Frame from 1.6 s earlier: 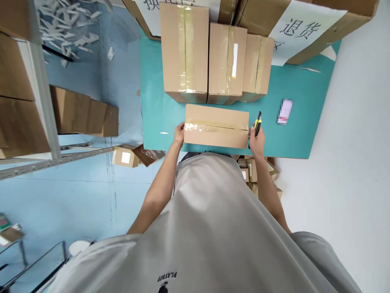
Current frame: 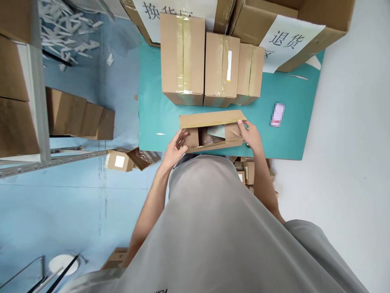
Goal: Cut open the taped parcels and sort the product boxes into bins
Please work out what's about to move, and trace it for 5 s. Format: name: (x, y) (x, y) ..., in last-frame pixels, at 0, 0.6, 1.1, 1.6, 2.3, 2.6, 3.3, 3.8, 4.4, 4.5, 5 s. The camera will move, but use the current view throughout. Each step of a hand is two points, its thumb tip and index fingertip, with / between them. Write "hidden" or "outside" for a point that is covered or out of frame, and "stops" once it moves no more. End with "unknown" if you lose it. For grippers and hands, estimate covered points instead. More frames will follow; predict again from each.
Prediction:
long brown cardboard parcel: (213, 133) (211, 136) (219, 134) (221, 122) (219, 122) (220, 121) (223, 125) stops
green and pink product box: (216, 132) (216, 132) (216, 132) (216, 132) (232, 133) (221, 125) (199, 115) (216, 111) (223, 100) (227, 98) (229, 100)
clear plastic wrap: (208, 140) (208, 140) (208, 140) (208, 140) (208, 140) (234, 129) (242, 131) stops
left hand: (191, 144)/(185, 126) (200, 157)/(203, 141) (204, 145)/(204, 142) (202, 129)/(201, 120) (229, 138)/(236, 127) (217, 126)/(228, 121) (187, 125)/(175, 102) (210, 134)/(196, 125) (219, 128)/(203, 120) (215, 126)/(203, 119) (213, 127)/(202, 119)
right hand: (237, 118)/(236, 126) (224, 133)/(224, 117) (253, 127)/(256, 118) (252, 124)/(256, 115) (250, 126)/(252, 117) (250, 126)/(252, 117) (253, 120)/(255, 110) (254, 75)/(236, 80) (235, 69)/(244, 57) (247, 64)/(251, 55) (263, 74)/(252, 63)

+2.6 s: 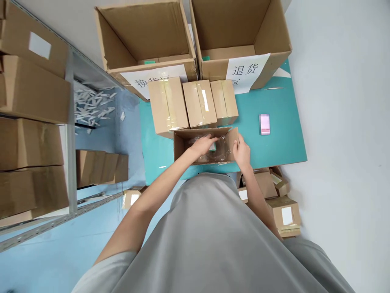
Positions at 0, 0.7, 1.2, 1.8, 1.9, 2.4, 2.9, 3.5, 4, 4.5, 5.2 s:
long brown cardboard parcel: (205, 146) (195, 153) stops
green and pink product box: (213, 146) (184, 145) (194, 140) (198, 130) (201, 128) (204, 128) (201, 127) (196, 128) (203, 132) stops
clear plastic wrap: (218, 150) (205, 156) stops
left hand: (208, 148)/(217, 141) (170, 158)/(159, 143) (191, 161)/(182, 155) (197, 155)/(186, 150) (191, 154)/(185, 150) (192, 155)/(185, 149) (187, 149)/(194, 148) (188, 148)/(190, 141) (193, 151)/(188, 142) (187, 149)/(193, 146) (190, 153)/(192, 147)
right hand: (236, 142)/(237, 133) (225, 141)/(228, 130) (205, 112)/(199, 115) (194, 109)/(202, 98) (203, 103)/(209, 94) (221, 105)/(214, 97) (206, 105)/(208, 98) (207, 107)/(210, 98) (209, 110)/(211, 107) (210, 111)/(208, 106) (212, 109)/(209, 103)

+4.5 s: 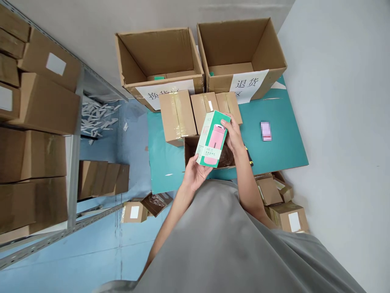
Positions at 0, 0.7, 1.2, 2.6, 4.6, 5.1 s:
green and pink product box: (213, 139) (212, 138) (215, 140) (213, 139) (207, 127) (198, 141)
left hand: (199, 154)/(204, 151) (203, 157)/(204, 152) (207, 158)/(202, 153) (205, 156)/(200, 149) (196, 134)/(187, 131) (194, 123)/(190, 112)

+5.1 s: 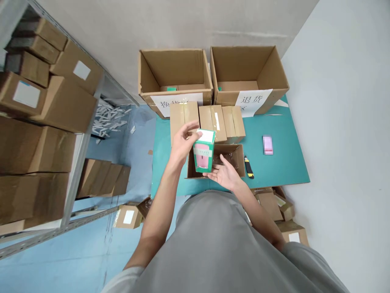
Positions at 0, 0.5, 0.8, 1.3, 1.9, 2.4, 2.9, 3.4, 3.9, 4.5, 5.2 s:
long brown cardboard parcel: (216, 161) (216, 161) (216, 161) (216, 161) (216, 161) (216, 161) (219, 165) (204, 178) (110, 235) (132, 260) (132, 260)
green and pink product box: (204, 151) (207, 146) (183, 106) (158, 72) (168, 91) (173, 91) stops
clear plastic wrap: (227, 158) (227, 158) (227, 158) (227, 158) (227, 158) (227, 158) (220, 156) (192, 182) (73, 258) (95, 256) hidden
left hand: (202, 134)/(199, 124) (203, 145)/(196, 153) (177, 107)/(175, 113) (151, 78)/(154, 77) (153, 91)/(155, 87) (158, 145)/(160, 143) (192, 164)/(194, 168) (166, 195)/(172, 194) unknown
right hand: (218, 154)/(205, 164) (215, 130)/(218, 122) (183, 112)/(186, 102) (153, 75)/(159, 74) (158, 92)/(157, 96) (222, 116)/(219, 116) (242, 163)/(236, 163) (224, 175)/(220, 175) (109, 212)/(114, 211) (168, 196)/(169, 199) (234, 136)/(237, 129)

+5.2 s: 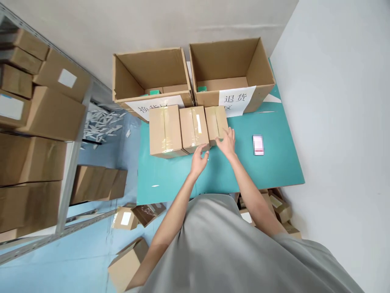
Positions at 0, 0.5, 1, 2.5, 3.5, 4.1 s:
small taped cardboard parcel with white labels: (217, 124) (218, 123) (233, 137) (181, 179) (183, 176) (186, 180)
left hand: (208, 152)/(208, 146) (206, 161)/(205, 155) (183, 175)/(184, 170) (165, 195)/(166, 189) (167, 194)/(166, 191) (163, 188)/(164, 184)
right hand: (217, 138)/(221, 130) (211, 138)/(223, 130) (226, 152)/(242, 143) (194, 189)/(197, 182) (200, 184)/(203, 180) (207, 178)/(207, 175)

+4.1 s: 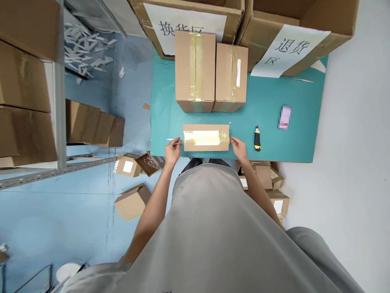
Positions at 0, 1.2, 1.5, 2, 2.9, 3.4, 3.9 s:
small taped cardboard parcel with white labels: (206, 138) (206, 136) (207, 133) (208, 138) (208, 138) (220, 138) (225, 139)
left hand: (182, 141)/(181, 138) (185, 147)/(187, 144) (189, 149)/(188, 145) (188, 137)/(186, 139) (188, 138)/(189, 138) (216, 149)/(214, 141) (230, 160)/(227, 149)
right hand: (230, 140)/(227, 137) (226, 146)/(224, 144) (224, 147)/(223, 145) (228, 136)/(226, 139) (222, 137)/(222, 141) (238, 137)/(235, 138) (237, 141)/(237, 139)

